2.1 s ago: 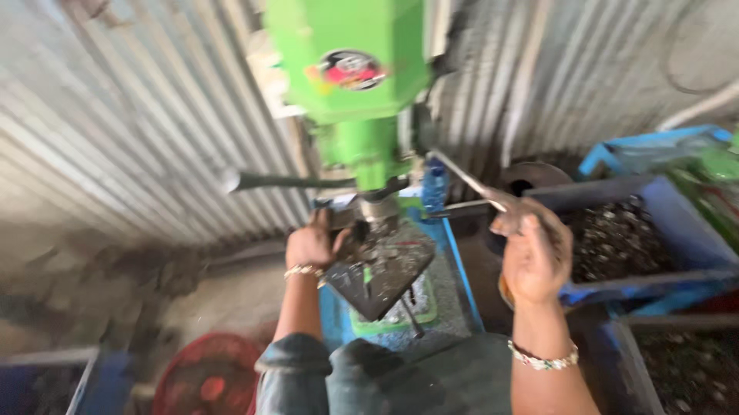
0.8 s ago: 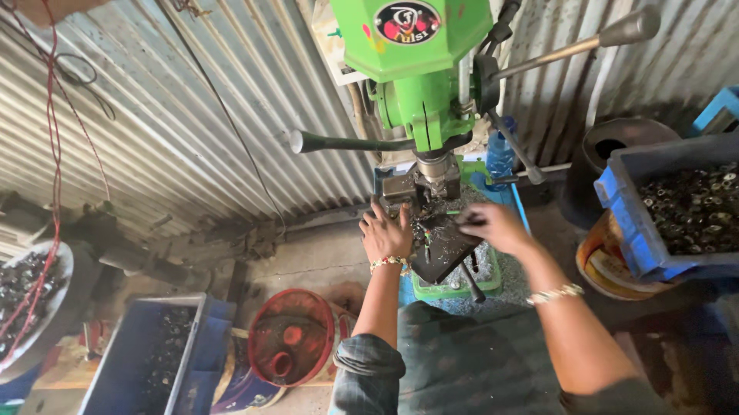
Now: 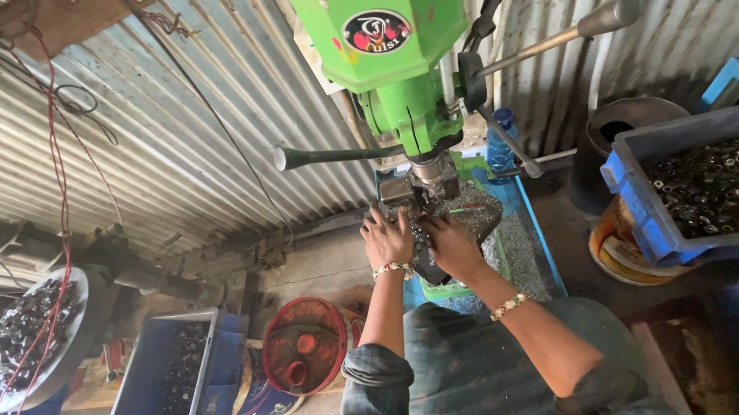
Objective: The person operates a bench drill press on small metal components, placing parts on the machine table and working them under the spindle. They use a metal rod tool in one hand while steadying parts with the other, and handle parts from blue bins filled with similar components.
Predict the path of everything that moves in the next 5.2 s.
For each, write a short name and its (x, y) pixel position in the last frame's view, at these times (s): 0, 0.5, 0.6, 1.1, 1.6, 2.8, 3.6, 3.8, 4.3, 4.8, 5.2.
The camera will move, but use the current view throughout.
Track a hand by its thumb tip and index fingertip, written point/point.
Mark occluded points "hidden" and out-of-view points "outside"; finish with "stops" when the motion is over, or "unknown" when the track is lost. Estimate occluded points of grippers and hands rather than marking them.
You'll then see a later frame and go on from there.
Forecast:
drill press feed handle: (545, 46) (545, 46) (545, 46) (545, 46) (545, 46) (538, 106) (521, 111) (521, 112) (520, 115) stops
metal fixture clamp lever: (376, 219) (378, 218) (379, 218) (378, 219) (378, 185) (376, 192) stops
small dark metal part: (427, 222) (461, 221) (456, 221) (445, 198) (436, 196) stops
left hand: (404, 209)/(370, 202) (405, 209)/(374, 205) (404, 209)/(375, 207) (403, 208)/(369, 203) (396, 192)/(376, 178) (391, 192)/(378, 181) stops
right hand: (434, 243)/(422, 222) (455, 219)/(455, 210) (454, 217)/(451, 208) (442, 190)/(440, 191) (574, 176)/(564, 177) (642, 123)/(589, 163) (611, 145)/(566, 181) (609, 149)/(565, 184) (608, 158)/(561, 191) (609, 161)/(564, 193) (605, 161)/(564, 197)

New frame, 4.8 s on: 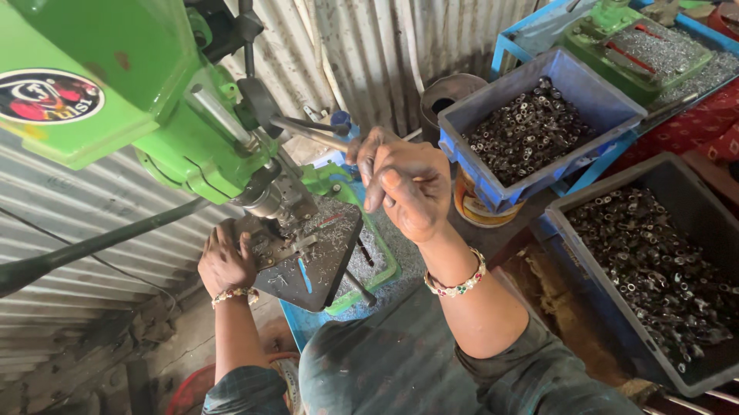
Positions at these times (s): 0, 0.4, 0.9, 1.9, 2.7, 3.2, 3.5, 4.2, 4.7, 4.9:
drill press feed handle: (321, 137) (321, 140) (334, 151) (329, 52) stops
metal fixture clamp lever: (226, 231) (226, 231) (231, 224) (238, 265) (244, 271) (241, 272) (240, 273) (239, 271) (230, 268) (221, 229)
small dark metal part: (288, 224) (288, 224) (288, 224) (344, 225) hidden hidden hidden hidden hidden hidden
small dark metal part: hidden hidden hidden hidden hidden (287, 243) (284, 237) (304, 242) (284, 223) (284, 223)
left hand: (245, 232)/(232, 222) (245, 232)/(232, 222) (253, 222)/(227, 214) (262, 237)/(221, 246) (266, 239)/(237, 252) (264, 240)/(236, 251) (263, 238)/(236, 250) (264, 239)/(239, 250) (254, 236)/(213, 244) (254, 222)/(211, 213)
right hand: (393, 174)/(377, 206) (394, 172)/(381, 207) (414, 162)/(407, 197) (340, 221)/(347, 218) (400, 172)/(405, 150) (310, 246)/(289, 234) (303, 249)/(278, 232) (305, 224)/(307, 221) (322, 201)/(321, 196) (391, 170)/(393, 166)

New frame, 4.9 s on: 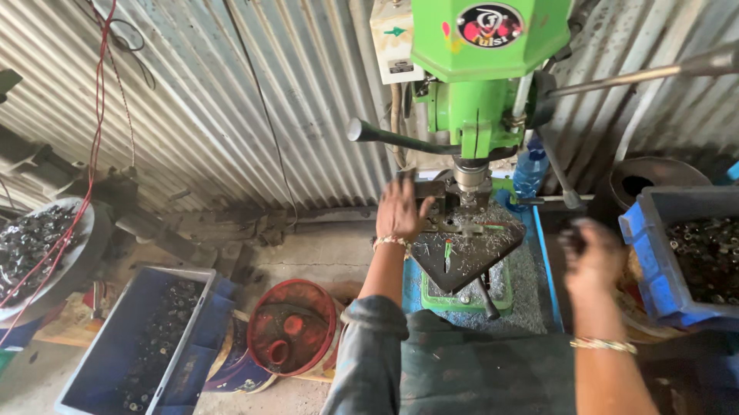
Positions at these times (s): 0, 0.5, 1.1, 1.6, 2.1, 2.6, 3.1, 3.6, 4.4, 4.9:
drill press feed handle: (635, 77) (637, 82) (603, 128) (600, 132) (599, 137) (600, 142) (603, 146) (605, 146) (636, 80) (636, 80)
metal fixture clamp lever: (404, 184) (408, 186) (410, 186) (410, 186) (411, 185) (410, 185) (410, 185) (410, 183) (396, 212) (398, 215)
small dark metal part: (470, 206) (470, 206) (470, 206) (470, 206) (470, 206) (470, 206) (470, 206) (470, 206) (470, 206) (483, 228)
left hand: (433, 193)/(404, 169) (435, 192)/(420, 179) (431, 196)/(415, 184) (431, 196)/(416, 184) (431, 196)/(414, 183) (431, 195)/(414, 183) (431, 196)/(414, 183) (433, 195)/(416, 182) (419, 202)/(395, 200) (426, 214)/(389, 204)
right hand: (583, 214)/(586, 212) outside/(712, 71) (708, 155)/(660, 169) (701, 169)/(653, 180) (693, 177)/(649, 189) (690, 186)/(647, 193) (684, 198)/(644, 200) (688, 197)/(649, 202) (596, 210)/(592, 192) (457, 231)/(462, 219)

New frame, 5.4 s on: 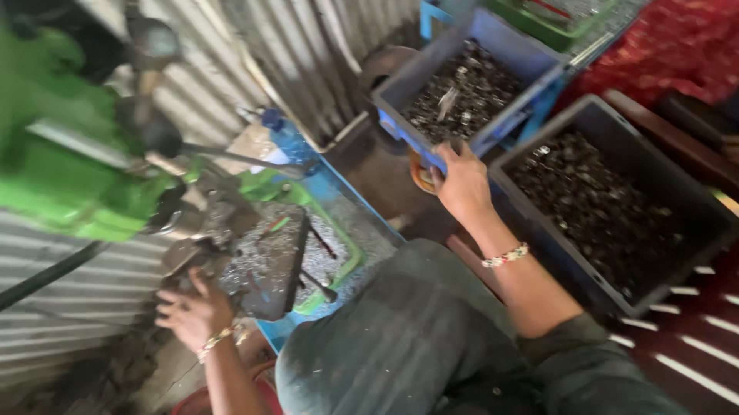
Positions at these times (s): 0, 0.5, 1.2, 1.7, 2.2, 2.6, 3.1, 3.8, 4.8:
metal fixture clamp lever: (185, 286) (174, 298) (179, 291) (193, 286) (192, 283) stops
handful of small metal parts: hidden (625, 232) (623, 256) stops
left hand: (203, 270)/(172, 263) (188, 276)/(156, 297) (192, 265)/(151, 273) (196, 249)/(151, 257) (201, 246)/(156, 261) (205, 242)/(178, 267) (208, 241)/(185, 271) (205, 241)/(172, 272) (210, 246)/(193, 278)
right hand: (430, 174)/(432, 161) (598, 256)/(606, 217) (589, 269)/(601, 234) (599, 250)/(596, 228) (582, 262)/(590, 233) (584, 264)/(597, 228) (586, 262)/(599, 229) (583, 257)/(595, 225) (583, 260)/(593, 227)

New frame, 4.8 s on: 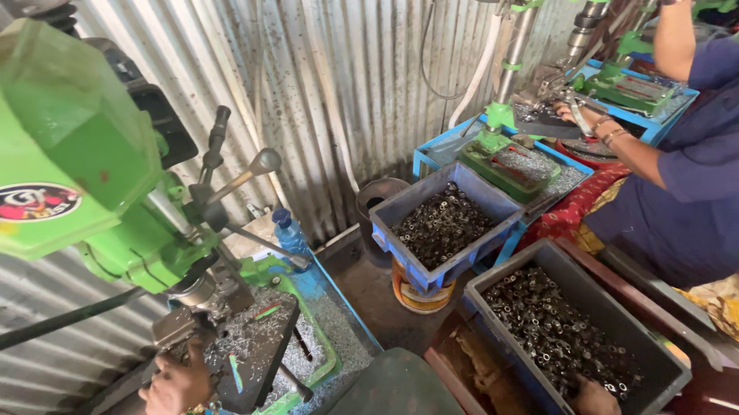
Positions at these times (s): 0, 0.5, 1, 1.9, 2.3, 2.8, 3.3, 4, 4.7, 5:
metal fixture clamp lever: (164, 363) (169, 362) (174, 363) (173, 366) (176, 367) (159, 368) (147, 374) (149, 374) stops
handful of small metal parts: (590, 388) (610, 385) (482, 367) (241, 333) (226, 336) stops
handful of small metal parts: hidden hidden hidden hidden hidden hidden (593, 400) (573, 388) stops
left hand: (196, 330)/(167, 363) (205, 336)/(172, 360) (211, 332)/(183, 352) (208, 337)/(173, 357) (204, 337)/(164, 356) (185, 351)/(163, 366) (173, 361)/(141, 373) (176, 349)/(145, 371) (179, 354)/(152, 375) (180, 354)/(151, 375)
right hand: (553, 394)/(559, 360) (583, 354)/(588, 350) (535, 329)/(535, 314) (256, 347)/(253, 306) (237, 355)/(241, 305) (420, 356)/(433, 324) outside/(558, 388) (560, 396)/(534, 370) (563, 388)/(542, 361) (563, 393)/(539, 365)

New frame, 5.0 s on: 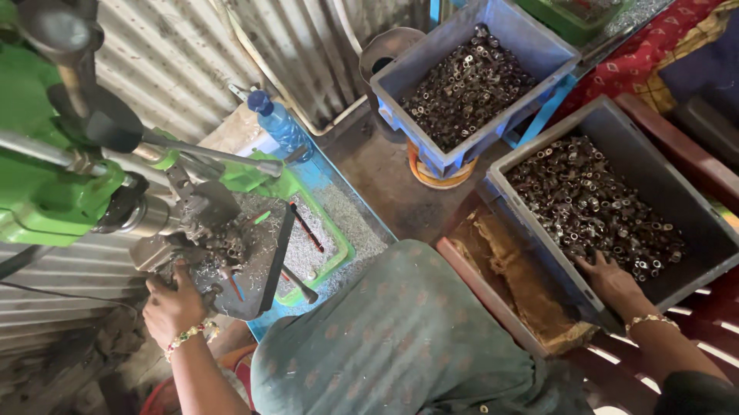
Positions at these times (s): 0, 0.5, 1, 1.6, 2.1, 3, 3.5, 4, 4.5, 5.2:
handful of small metal parts: (597, 264) (597, 265) (601, 266) (598, 262) (483, 253) (222, 232) (224, 240) (227, 249) stops
small metal part with ring end: hidden hidden hidden hidden hidden hidden hidden hidden (282, 178) (241, 222)
left hand: (181, 262)/(162, 280) (184, 258)/(166, 278) (189, 257)/(171, 279) (196, 252)/(173, 271) (200, 239)/(159, 260) (191, 243)/(131, 244) stops
right hand: (585, 269)/(564, 242) (581, 270)/(554, 248) (581, 267)/(555, 249) (583, 252)/(561, 232) (560, 200)/(561, 168) (217, 235)/(228, 213) (233, 213)/(235, 185) (232, 204)/(247, 165) (268, 166)/(270, 150) (253, 225)/(242, 213)

